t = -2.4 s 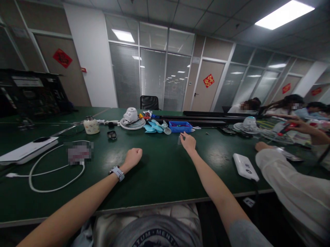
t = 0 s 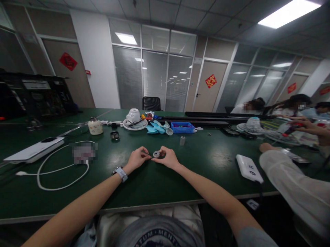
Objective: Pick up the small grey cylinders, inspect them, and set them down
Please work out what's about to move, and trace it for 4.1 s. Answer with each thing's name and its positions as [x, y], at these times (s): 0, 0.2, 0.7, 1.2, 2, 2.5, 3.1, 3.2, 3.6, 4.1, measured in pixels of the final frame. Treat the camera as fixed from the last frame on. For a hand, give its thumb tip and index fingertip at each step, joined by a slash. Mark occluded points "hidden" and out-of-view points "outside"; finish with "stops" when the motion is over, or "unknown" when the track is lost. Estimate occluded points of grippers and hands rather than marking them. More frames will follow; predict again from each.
small grey metal cylinder: [157, 154] [160, 148] [162, 150] [166, 148] [162, 149] [195, 137] [194, 141] stops
left hand: [151, 157]/[148, 154] [152, 158]/[149, 154] [146, 150]/[148, 148] [143, 151]/[145, 155] [143, 152]/[145, 157] [143, 153]/[145, 157] [143, 152]/[144, 157] stops
right hand: [153, 159]/[160, 156] [156, 153]/[161, 150] [162, 145]/[161, 149] [165, 143]/[160, 148] [163, 144]/[160, 148] [193, 135]/[196, 134] [185, 136]/[189, 130] [172, 142]/[171, 136] [151, 161]/[147, 158] [183, 137]/[181, 134]

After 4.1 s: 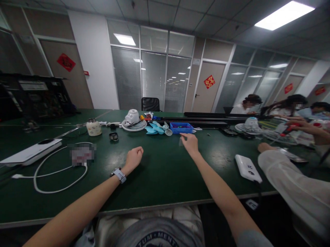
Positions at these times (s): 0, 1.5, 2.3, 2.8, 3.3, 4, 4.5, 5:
small grey metal cylinder: [181, 142] [181, 141] [159, 152] [160, 149] [161, 150] [164, 150] [163, 150] hidden
left hand: [140, 152]/[142, 156] [141, 153]/[143, 157] [155, 155]/[155, 149] [150, 149]/[148, 147] [152, 161]/[150, 155] [149, 151]/[148, 149] stops
right hand: [182, 137]/[180, 134] [181, 140]/[185, 137] [155, 157]/[158, 152] [157, 153]/[161, 149] [160, 146]/[160, 147] [165, 143]/[164, 150] [161, 146]/[164, 146] unknown

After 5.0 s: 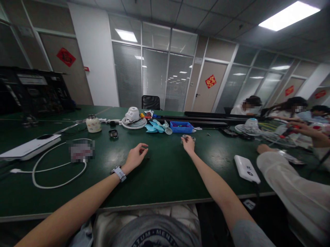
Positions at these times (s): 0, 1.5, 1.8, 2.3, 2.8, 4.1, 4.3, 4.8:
small grey metal cylinder: [192, 141] [192, 141] [192, 141] [192, 141] [195, 135] [158, 148] [159, 146] [161, 146]
left hand: [148, 149]/[148, 147] [142, 148]/[140, 155] [142, 148]/[140, 155] [141, 148]/[140, 155] [142, 149]/[141, 155] [151, 158]/[151, 150] [151, 155]/[149, 147] [142, 146]/[142, 145]

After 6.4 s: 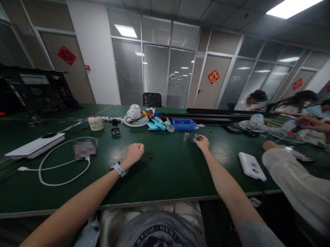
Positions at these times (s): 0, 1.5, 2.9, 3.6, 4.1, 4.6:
small grey metal cylinder: [186, 137] [186, 137] [183, 137] [160, 150] [163, 148] [165, 147]
left hand: [141, 147]/[141, 153] [142, 148]/[142, 154] [144, 149]/[144, 155] [155, 149]/[154, 144] [153, 155]/[153, 147] [143, 148]/[149, 149]
right hand: [194, 139]/[199, 135] [199, 132]/[198, 133] [181, 139]/[182, 135] [156, 155]/[160, 151] [162, 143]/[163, 145] [163, 143]/[165, 145]

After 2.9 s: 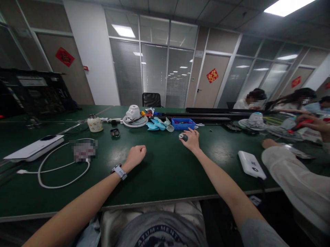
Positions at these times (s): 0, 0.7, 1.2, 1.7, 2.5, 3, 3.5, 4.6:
small grey metal cylinder: [183, 137] [160, 150] [163, 148] [165, 147] [185, 136] stops
tiny dark metal piece: [151, 156] [151, 156] [151, 156] [151, 156] [151, 156] [151, 156] [158, 148] hidden
left hand: [144, 149]/[144, 155] [155, 149]/[154, 145] [153, 155]/[154, 148] [143, 149]/[149, 149] [143, 150]/[147, 155] stops
right hand: [181, 138]/[182, 135] [156, 155]/[160, 151] [162, 143]/[163, 145] [163, 143]/[165, 145] [184, 135]/[185, 133] [168, 141]/[168, 137] [160, 147]/[158, 146] [187, 131]/[187, 130]

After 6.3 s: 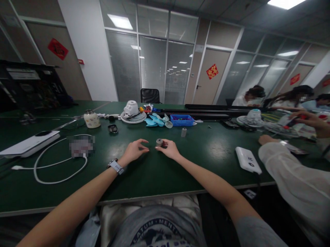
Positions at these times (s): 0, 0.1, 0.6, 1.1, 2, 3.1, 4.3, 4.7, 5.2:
small grey metal cylinder: [159, 143] [159, 143] [159, 144] [161, 140] [192, 134] stops
small grey metal cylinder: [184, 132] [184, 132] [184, 132] [184, 132] [184, 132] [184, 132] [184, 132] [185, 132] [157, 144]
tiny dark metal piece: hidden hidden [147, 152] [147, 152] [147, 152] [169, 136] hidden hidden hidden
left hand: [149, 149]/[148, 143] [149, 152]/[149, 146] [142, 142]/[147, 140] [139, 143]/[145, 144] [140, 144]/[145, 148] [140, 144]/[144, 148] [141, 145]/[145, 149] [141, 146]/[145, 149] [153, 146]/[155, 139]
right hand: [155, 148]/[156, 141] [155, 149]/[157, 142] [161, 139]/[159, 142] [159, 145]/[159, 137] [190, 135]/[193, 132] [170, 136]/[168, 135] [185, 131]/[189, 129] [181, 133]/[185, 132] [156, 148]/[158, 143]

